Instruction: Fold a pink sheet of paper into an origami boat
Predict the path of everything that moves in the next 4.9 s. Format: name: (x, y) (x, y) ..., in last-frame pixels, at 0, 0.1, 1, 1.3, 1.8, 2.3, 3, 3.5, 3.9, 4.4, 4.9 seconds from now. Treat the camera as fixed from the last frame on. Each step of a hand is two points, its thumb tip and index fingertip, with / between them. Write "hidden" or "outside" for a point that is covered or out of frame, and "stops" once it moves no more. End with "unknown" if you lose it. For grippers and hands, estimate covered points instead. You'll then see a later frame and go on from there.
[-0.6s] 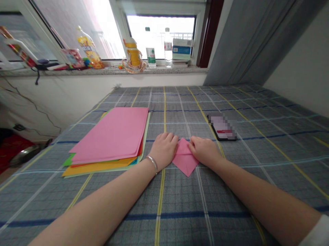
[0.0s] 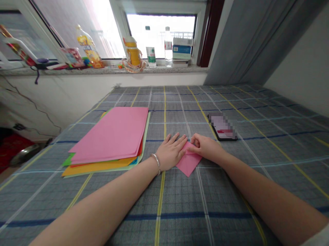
folded pink origami paper: (187, 156) (187, 156) (187, 157) (187, 157) (185, 156) (185, 156) (186, 155) (186, 151) (187, 151) (183, 147) (181, 142)
left hand: (186, 150)/(188, 140) (186, 150)/(188, 140) (188, 153)/(188, 140) (186, 152)/(188, 139) (177, 152)/(182, 141) (168, 153)/(176, 142) (182, 155)/(179, 142) (183, 151)/(181, 147) (184, 151)/(178, 155) (182, 149)/(178, 152) (179, 146)/(176, 147)
right hand: (188, 147)/(193, 145) (187, 149)/(194, 146) (188, 152)/(194, 145) (193, 153)/(199, 148) (200, 155)/(207, 151) (203, 156)/(207, 150) (192, 154)/(198, 151) (190, 150)/(192, 152) (188, 150)/(192, 152) (197, 146)/(196, 147) (199, 135)/(198, 136)

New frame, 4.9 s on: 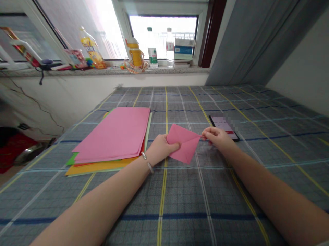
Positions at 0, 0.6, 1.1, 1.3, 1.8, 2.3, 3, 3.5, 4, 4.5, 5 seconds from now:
folded pink origami paper: (183, 143) (186, 144) (192, 138) (195, 136) (206, 126) (183, 137) (186, 149) (187, 151) (187, 152) (187, 146) (185, 144)
left hand: (181, 146)/(178, 147) (181, 149)/(184, 147) (176, 142)/(174, 144) (175, 141)/(173, 143) (175, 138)/(175, 140) (187, 143)/(187, 140) (179, 142)/(181, 144) (177, 153)/(180, 143) (177, 158)/(177, 155) (175, 155)/(175, 155) (178, 145)/(174, 150)
right hand: (201, 135)/(200, 137) (191, 142)/(191, 144) (199, 135)/(200, 137) (201, 134)/(201, 135) (210, 127)/(212, 128) (190, 149)/(186, 144) (195, 143)/(193, 131) (194, 150)/(191, 146) (202, 156)/(195, 152) (201, 154)/(193, 154) (190, 144)/(198, 149)

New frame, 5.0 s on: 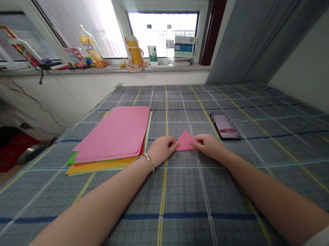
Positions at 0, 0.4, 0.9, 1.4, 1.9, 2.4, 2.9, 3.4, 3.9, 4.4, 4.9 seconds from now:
folded pink origami paper: (185, 143) (185, 143) (185, 143) (184, 143) (184, 144) (184, 144) (184, 143) (188, 143) (190, 143) stops
left hand: (179, 144)/(174, 149) (179, 144)/(175, 147) (172, 148)/(169, 150) (172, 148)/(169, 150) (167, 150)/(165, 153) (171, 149)/(168, 153) (165, 148)/(163, 153) (187, 147)/(187, 136) (187, 146)/(189, 136) (188, 146)/(191, 136) (189, 146)/(192, 138)
right hand: (191, 143)/(199, 148) (192, 142)/(195, 144) (191, 141)/(194, 143) (191, 140)/(194, 143) (191, 140)/(195, 143) (191, 140)/(195, 143) (191, 140)/(195, 143) (192, 140)/(195, 143) (201, 145)/(204, 149) (197, 145)/(205, 148) (197, 146)/(206, 150)

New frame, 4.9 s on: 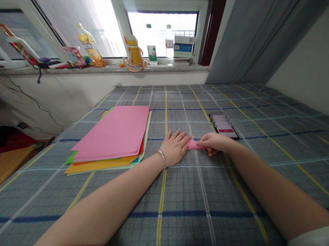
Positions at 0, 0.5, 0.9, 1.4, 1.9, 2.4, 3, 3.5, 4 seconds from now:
folded pink origami paper: (191, 144) (191, 144) (191, 144) (191, 144) (191, 144) (188, 143) (185, 144) stops
right hand: (196, 146)/(205, 149) (197, 146)/(204, 151) (198, 147)/(205, 150) (199, 149)/(207, 151) (201, 150)/(208, 151) (192, 144)/(191, 145) (191, 150)/(195, 145) (200, 150)/(205, 147) (197, 148)/(191, 141)

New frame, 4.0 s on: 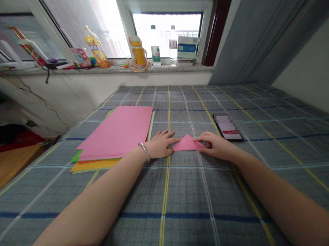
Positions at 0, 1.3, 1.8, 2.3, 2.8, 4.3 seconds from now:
folded pink origami paper: (187, 144) (191, 137) (188, 134) (188, 135) (188, 137) (188, 131)
left hand: (172, 151)/(181, 140) (188, 140)/(188, 140) (181, 133)/(180, 135) (183, 134)/(181, 135) (187, 139)/(183, 141) (189, 136)/(188, 125)
right hand: (200, 149)/(195, 142) (194, 140)/(192, 143) (202, 137)/(199, 137) (195, 139)/(196, 137) (192, 139)/(192, 144) (194, 135)/(198, 137)

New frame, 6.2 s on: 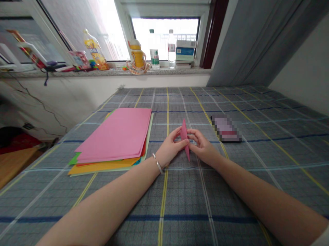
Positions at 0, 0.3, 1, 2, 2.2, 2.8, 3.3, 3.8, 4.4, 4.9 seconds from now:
folded pink origami paper: (185, 139) (185, 140) (185, 137) (186, 134) (189, 137) (186, 143) (186, 141) (186, 144) (187, 145) (189, 145)
left hand: (191, 141)/(187, 126) (190, 141)/(187, 127) (191, 145)/(187, 128) (191, 141)/(186, 125) (190, 143)/(189, 125) (182, 140)/(190, 132) (178, 141)/(183, 130) (178, 143)/(185, 135) (181, 142)/(184, 136) (183, 144)/(185, 134)
right hand: (187, 144)/(186, 133) (187, 146)/(186, 134) (189, 147)/(186, 131) (191, 143)/(187, 130) (192, 142)/(187, 130) (190, 139)/(183, 134) (194, 138)/(186, 132) (194, 141)/(187, 136) (192, 142)/(188, 134) (191, 143)/(186, 136)

